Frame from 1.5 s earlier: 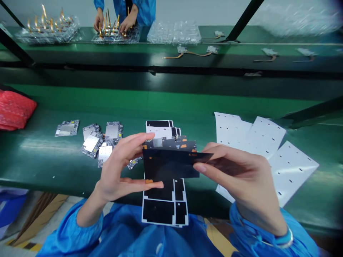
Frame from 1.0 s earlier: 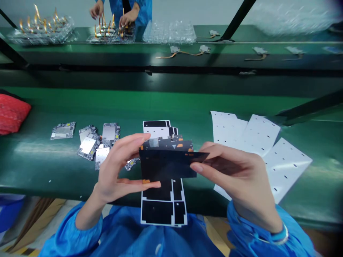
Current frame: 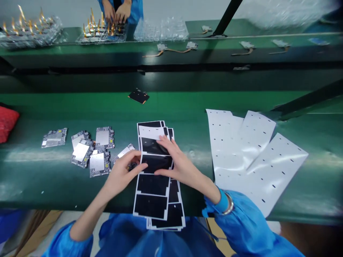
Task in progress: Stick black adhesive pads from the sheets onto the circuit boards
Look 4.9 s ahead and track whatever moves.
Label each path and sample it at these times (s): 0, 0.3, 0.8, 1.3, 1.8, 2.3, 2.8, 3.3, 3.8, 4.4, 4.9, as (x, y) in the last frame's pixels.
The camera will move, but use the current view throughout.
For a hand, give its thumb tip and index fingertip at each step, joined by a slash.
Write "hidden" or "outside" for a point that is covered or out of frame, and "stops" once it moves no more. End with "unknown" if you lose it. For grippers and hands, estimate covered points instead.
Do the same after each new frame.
circuit board: (100, 163) (100, 163) (100, 163) (100, 163) (93, 168) (94, 178) (121, 179) (136, 174) (143, 170) (152, 173) (146, 100)
black adhesive pad: (153, 146) (154, 149) (169, 147) (147, 166) (159, 150) (163, 154) (141, 192) (150, 185) (153, 185) (153, 175) (146, 100)
white pad backing sheet: (153, 170) (153, 177) (154, 168) (145, 177) (145, 177) (145, 177) (145, 177) (145, 177) (145, 177) (145, 177) (152, 167)
left hand: (145, 164)/(144, 160) (149, 164)/(151, 165) (143, 163)/(142, 156) (144, 178)/(149, 174) (85, 183)/(89, 173) (93, 189)/(85, 172) (135, 201)/(122, 160) (147, 206)/(120, 155) (148, 203)/(126, 157) (143, 189)/(153, 183) (142, 159)/(139, 155)
right hand: (154, 171)/(156, 141) (157, 162)/(152, 161) (182, 143)/(180, 146) (157, 161)/(160, 159) (172, 153)/(174, 153) (176, 153)/(180, 153) (166, 176)/(174, 183) (175, 177)/(185, 184) (180, 180)/(191, 184) (177, 168)/(181, 167) (154, 171)/(152, 145)

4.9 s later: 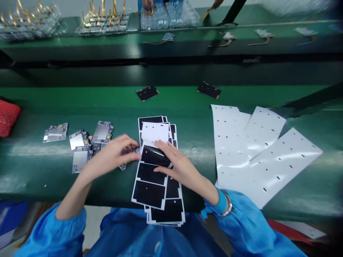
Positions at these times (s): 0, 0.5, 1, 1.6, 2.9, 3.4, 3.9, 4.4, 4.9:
circuit board: (103, 132) (103, 132) (103, 132) (103, 132) (134, 149) (146, 160) (150, 160) stops
black adhesive pad: (155, 156) (153, 156) (177, 144) (148, 158) (163, 155) (158, 173) (163, 173) (158, 173) (165, 173)
left hand: (143, 155)/(140, 150) (151, 172)/(152, 175) (143, 168)/(146, 162) (141, 172)/(139, 171) (134, 169)/(111, 130) (145, 194)/(114, 138) (146, 191)/(121, 138) (150, 190)/(124, 140) (150, 192)/(127, 140)
right hand: (155, 167)/(153, 141) (156, 169)/(152, 168) (186, 149)/(182, 151) (162, 159)/(166, 163) (179, 152)/(190, 158) (184, 171)/(196, 179) (187, 171)/(199, 178) (184, 172)/(194, 176) (190, 173)/(202, 181)

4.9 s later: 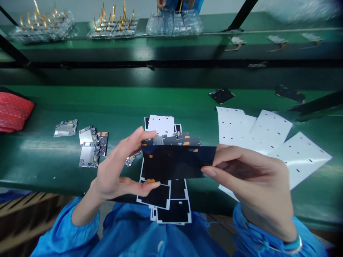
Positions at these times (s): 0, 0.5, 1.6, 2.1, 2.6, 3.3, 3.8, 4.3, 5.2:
circuit board: (171, 143) (173, 142) (245, 100) stops
circuit board: (132, 158) (132, 158) (132, 158) (132, 158) (132, 158) (130, 149) (124, 137) (148, 151) hidden
black adhesive pad: (177, 162) (177, 160) (245, 100) stops
black adhesive pad: (158, 174) (158, 174) (158, 174) (161, 162) (188, 145) (161, 154) (171, 149) (168, 166) (171, 173)
white pad backing sheet: (161, 127) (161, 127) (159, 148) (160, 147) (159, 150) (156, 135) stops
left hand: (158, 184)/(143, 130) (157, 181)/(154, 141) (155, 168)/(155, 169) (161, 175)/(155, 187) (150, 177)/(145, 173) (128, 161)/(126, 147) (130, 148)/(114, 132) (145, 175)/(139, 143) (156, 190)/(138, 143)
right hand: (197, 167)/(209, 173) (198, 167)/(210, 174) (164, 163)/(164, 144) (166, 175)/(160, 174) (199, 151)/(195, 153) (176, 156)/(176, 159) (183, 153)/(188, 156) (184, 161)/(190, 163) (189, 174)/(205, 180)

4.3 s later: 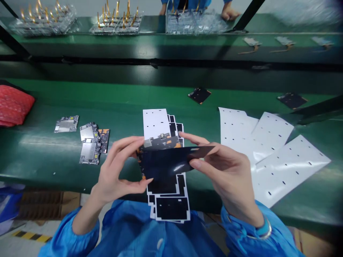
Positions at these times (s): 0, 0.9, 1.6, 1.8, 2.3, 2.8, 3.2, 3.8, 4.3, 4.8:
circuit board: (160, 146) hidden (179, 154) (176, 154) (173, 98) stops
black adhesive pad: (171, 164) (177, 170) (180, 163) (174, 156) (173, 98) stops
black adhesive pad: (162, 186) (162, 186) (162, 186) (162, 186) (162, 186) (164, 163) (166, 167) (164, 171) (166, 175) (155, 161)
white pad backing sheet: (158, 134) (158, 134) (158, 134) (158, 134) (161, 141) (173, 137) (174, 140) (172, 142) (171, 144) (158, 141)
left hand: (146, 173)/(143, 140) (158, 188)/(143, 140) (156, 179)/(169, 170) (155, 169)/(164, 165) (145, 146)/(144, 143) (153, 171)/(154, 177) (158, 174)/(159, 179) (164, 177)/(165, 184) (161, 177)/(158, 185) (164, 187)/(160, 166)
right hand: (187, 159)/(193, 162) (193, 172)/(208, 179) (192, 169)/(201, 175) (194, 162)/(196, 159) (162, 176)/(160, 152) (163, 171)/(159, 158) (165, 175)/(162, 174) (171, 178)/(166, 177) (175, 171)/(173, 175) (175, 176)/(167, 176)

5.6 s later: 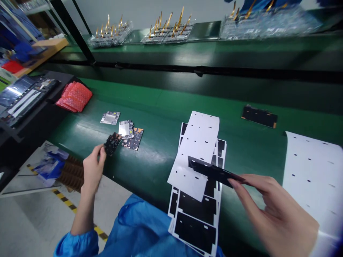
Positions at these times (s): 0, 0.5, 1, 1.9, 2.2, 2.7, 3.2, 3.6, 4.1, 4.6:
circuit board: (111, 144) (106, 142) (217, 179) (246, 194) (254, 195) (227, 176) (216, 105) stops
black adhesive pad: (213, 172) (218, 174) (212, 209) (243, 216) (249, 217) (228, 180) (216, 105) stops
black adhesive pad: hidden hidden hidden hidden hidden hidden (203, 141) (203, 141) (221, 145) (243, 139)
white pad backing sheet: (196, 153) (196, 153) (196, 153) (196, 153) (196, 153) (196, 153) (234, 159) (312, 172) stops
white pad backing sheet: (198, 200) (198, 200) (198, 200) (198, 200) (198, 200) (198, 200) (198, 200) (198, 183) (219, 196) (243, 190)
left hand: (105, 149)/(105, 145) (106, 150)/(97, 138) (190, 207)/(188, 161) (195, 221)/(201, 166) (195, 220)/(200, 166) (192, 177)/(204, 175) (187, 183)/(203, 165) (192, 160)/(194, 130) (202, 159)/(191, 148) (195, 147)/(184, 125)
right hand: (232, 183)/(234, 182) (237, 186)/(244, 189) (232, 196)/(248, 208) (250, 212)/(274, 230) (252, 213)/(274, 230) (237, 188)/(239, 182) (234, 202)/(230, 176) (251, 181)/(247, 169) (227, 158)/(231, 145) (259, 149)/(257, 146)

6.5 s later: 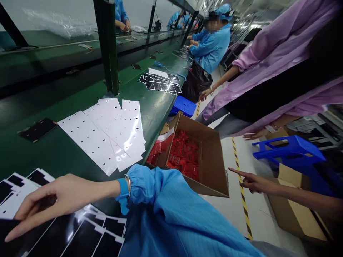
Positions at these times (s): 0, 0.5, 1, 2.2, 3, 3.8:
circuit board: hidden hidden hidden outside outside (25, 256)
black adhesive pad: (13, 234) (4, 235) (13, 249) outside outside outside
right hand: (24, 234)/(22, 217) (28, 227)/(16, 216) (42, 221)/(43, 220) outside outside outside

